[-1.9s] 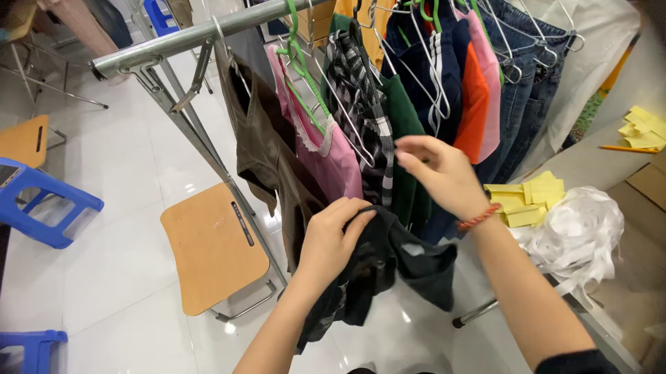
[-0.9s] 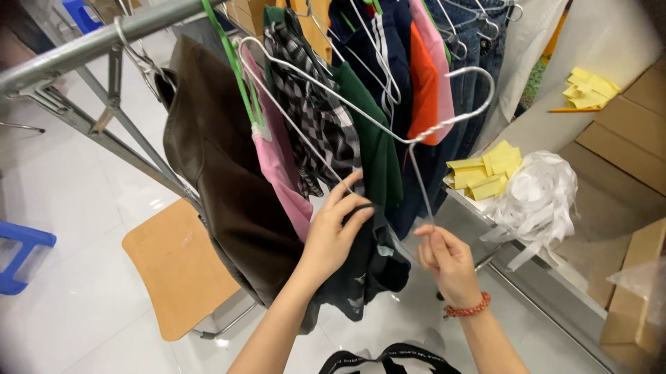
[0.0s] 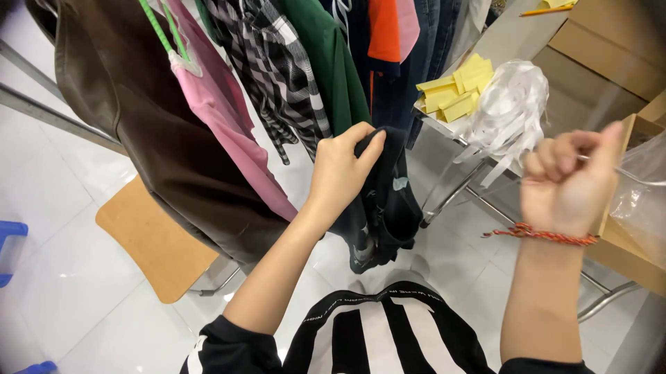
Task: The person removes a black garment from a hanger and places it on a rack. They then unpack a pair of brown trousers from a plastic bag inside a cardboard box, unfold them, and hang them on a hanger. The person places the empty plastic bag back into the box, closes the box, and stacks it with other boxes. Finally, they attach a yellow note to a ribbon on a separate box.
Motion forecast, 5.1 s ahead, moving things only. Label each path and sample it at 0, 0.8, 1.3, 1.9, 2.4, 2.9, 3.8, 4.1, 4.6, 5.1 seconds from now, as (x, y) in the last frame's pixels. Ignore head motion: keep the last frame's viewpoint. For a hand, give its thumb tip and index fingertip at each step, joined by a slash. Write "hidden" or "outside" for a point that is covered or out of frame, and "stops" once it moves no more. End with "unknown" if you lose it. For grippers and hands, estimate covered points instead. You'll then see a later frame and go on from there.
black printed T-shirt: (383, 203) (358, 193) (385, 202) (406, 214) (345, 139) (257, 98) (280, 167) stops
white wire hanger: (624, 171) (464, 148) (456, 155) (390, 154) (253, 33) outside hidden hidden hidden hidden
clear plastic zip bag: (643, 197) (643, 197) (643, 197) (643, 197) (643, 197) (643, 197) (643, 197) (643, 197) (620, 194) (665, 199)
open cardboard box: (635, 213) (635, 213) (635, 213) (635, 213) (635, 213) (635, 213) (635, 213) outside outside outside
left hand: (381, 136)/(376, 147) (307, 138)/(309, 143) (338, 158)/(344, 151) (320, 120)/(306, 90) (305, 142)/(277, 107) (266, 163)/(245, 136) (503, 230)/(509, 220) (556, 203)/(545, 194) (581, 167)/(564, 165) (600, 163)/(596, 169)
right hand: (618, 124)/(582, 148) (506, 105)/(485, 141) (469, 128)/(470, 124) (416, 157)/(387, 116) (236, 2)/outside outside outside outside outside outside

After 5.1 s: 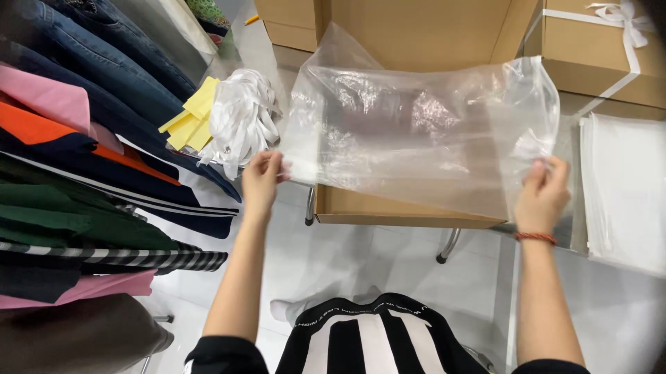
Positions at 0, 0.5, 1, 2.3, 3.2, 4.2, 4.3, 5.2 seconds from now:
clear plastic zip bag: (416, 135) (408, 199) (405, 191) (401, 191) (395, 204) (370, 220) (370, 221) (461, 284)
open cardboard box: (408, 125) (408, 125) (408, 125) (408, 125) (408, 125) (408, 125) (408, 125) (396, 132)
left hand: (279, 154)/(282, 158) (283, 177)/(288, 183) (296, 124)/(298, 127) (273, 221)/(271, 243) (376, 187)/(376, 174) (420, 373)/(417, 371) outside (421, 237)/(416, 216)
right hand: (541, 164)/(542, 160) (516, 181)/(523, 174) (518, 150)/(515, 150) (351, 63)/(351, 78) (481, 270)/(492, 256) (419, 357)/(420, 346) (420, 366)/(420, 352) (563, 330)/(550, 321)

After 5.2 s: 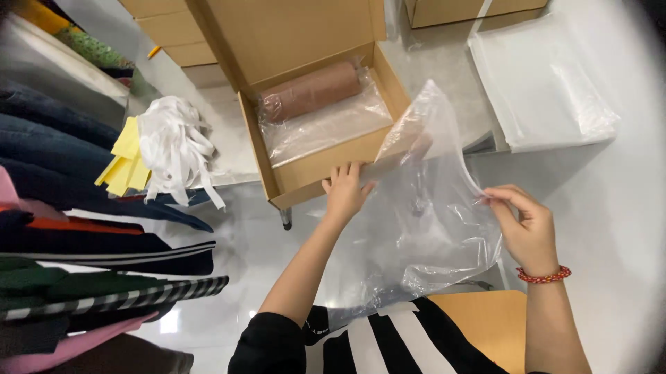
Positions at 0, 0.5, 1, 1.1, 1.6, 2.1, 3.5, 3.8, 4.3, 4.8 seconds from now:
clear plastic zip bag: (427, 213) (480, 161) (353, 137) (330, 162) (322, 178) (320, 159) (350, 210) (422, 173) (557, 74) (543, 88)
open cardboard box: (317, 99) (316, 92) (318, 69) stops
left hand: (374, 182)/(363, 166) (403, 139)/(406, 136) (286, 124)/(283, 143) (259, 145)/(265, 151) (255, 199)/(257, 201) (155, 142)/(187, 164) (277, 203)/(277, 218) (340, 165)/(342, 153) (505, 25)/(459, 20) (511, 99)/(493, 100)
right hand: (495, 200)/(482, 198) (627, 123)/(620, 121) (487, 103)/(504, 92) (446, 137)/(460, 138) (381, 189)/(381, 193) (438, 130)/(428, 138) (413, 224)/(411, 230) (486, 206)/(484, 203) (600, 117)/(595, 112) (572, 129)/(606, 132)

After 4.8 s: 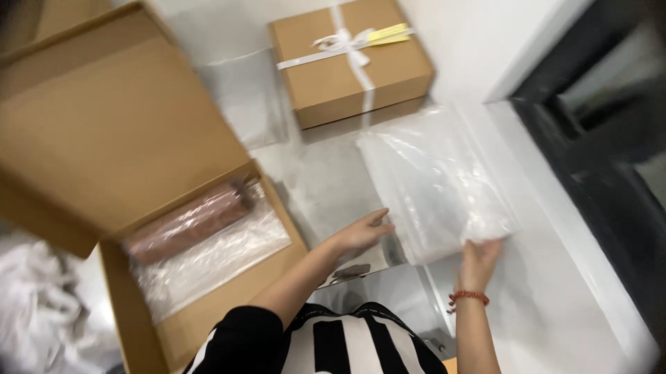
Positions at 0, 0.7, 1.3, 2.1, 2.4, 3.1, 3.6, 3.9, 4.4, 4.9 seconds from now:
clear plastic zip bag: (206, 249) (213, 250) (212, 253) (179, 245) (180, 244) (173, 261) (183, 333) (217, 348) (229, 360) outside
left hand: (396, 223)/(386, 210) (208, 300)/(189, 292) (190, 313)/(151, 289) (103, 284)/(115, 275) (97, 279)/(111, 267) (111, 281)/(92, 258) (73, 342)/(57, 314) outside outside outside
right hand: (465, 235)/(498, 233) (266, 258)/(275, 224) (281, 265)/(280, 222) (259, 219)/(260, 215) (260, 205)/(265, 207) (228, 254)/(237, 214) (267, 274)/(268, 254) (330, 341)/(335, 309) outside outside

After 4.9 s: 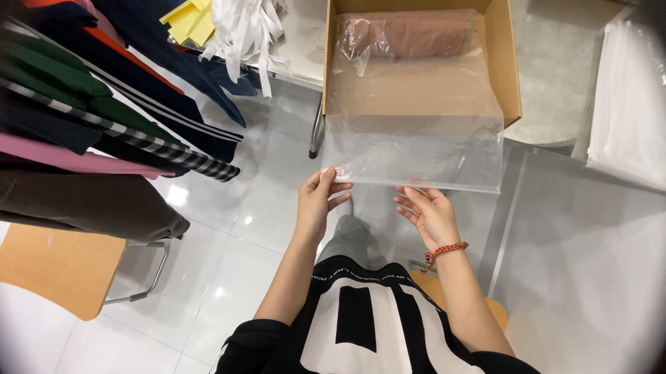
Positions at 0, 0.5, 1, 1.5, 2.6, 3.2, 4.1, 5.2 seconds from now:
clear plastic zip bag: (414, 109) (423, 108) (439, 96) (438, 83) (458, 97) (441, 72) outside (383, 47)
brown garment: (406, 35) (406, 35) (406, 35) (406, 35) (416, 22) (458, 63) (516, 159) (327, 217)
left hand: (332, 169)/(340, 171) (385, 190)/(376, 155) (406, 55)/(404, 58) (430, 65)/(411, 63) outside outside outside (289, 193)/(289, 198)
right hand: (406, 190)/(409, 186) (411, 178)/(408, 181) (430, 167)/(408, 195) (405, 54)/(413, 61) (417, 52)/outside (457, 4)/(455, 12) (566, 133)/(550, 133) (408, 252)/(371, 236)

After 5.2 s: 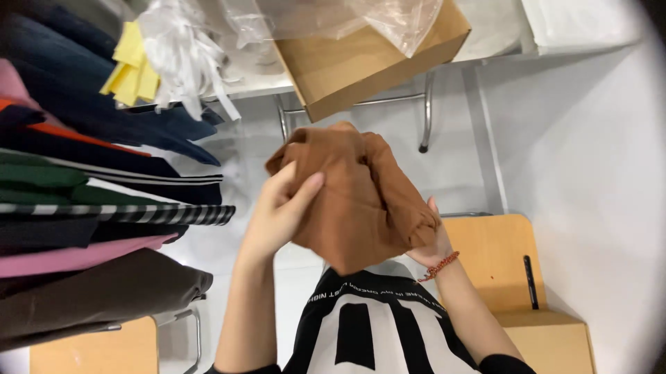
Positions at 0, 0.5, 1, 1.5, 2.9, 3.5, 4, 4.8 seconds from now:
brown garment: (352, 197) (217, 250) (286, 236) (315, 224) (259, 246) (203, 247) (160, 251) outside
left hand: (323, 176)/(325, 180) (96, 270)/(86, 242) (261, 228)/(273, 206) (295, 208)/(304, 217) (249, 238)/(276, 230) (92, 256)/(102, 253) (32, 267)/(42, 264) outside
right hand: (439, 192)/(398, 195) (343, 219)/(335, 234) (303, 236)/(296, 225) (362, 220)/(372, 187) (278, 234)/(280, 235) (276, 141)/(276, 140) (246, 147)/(250, 144) outside

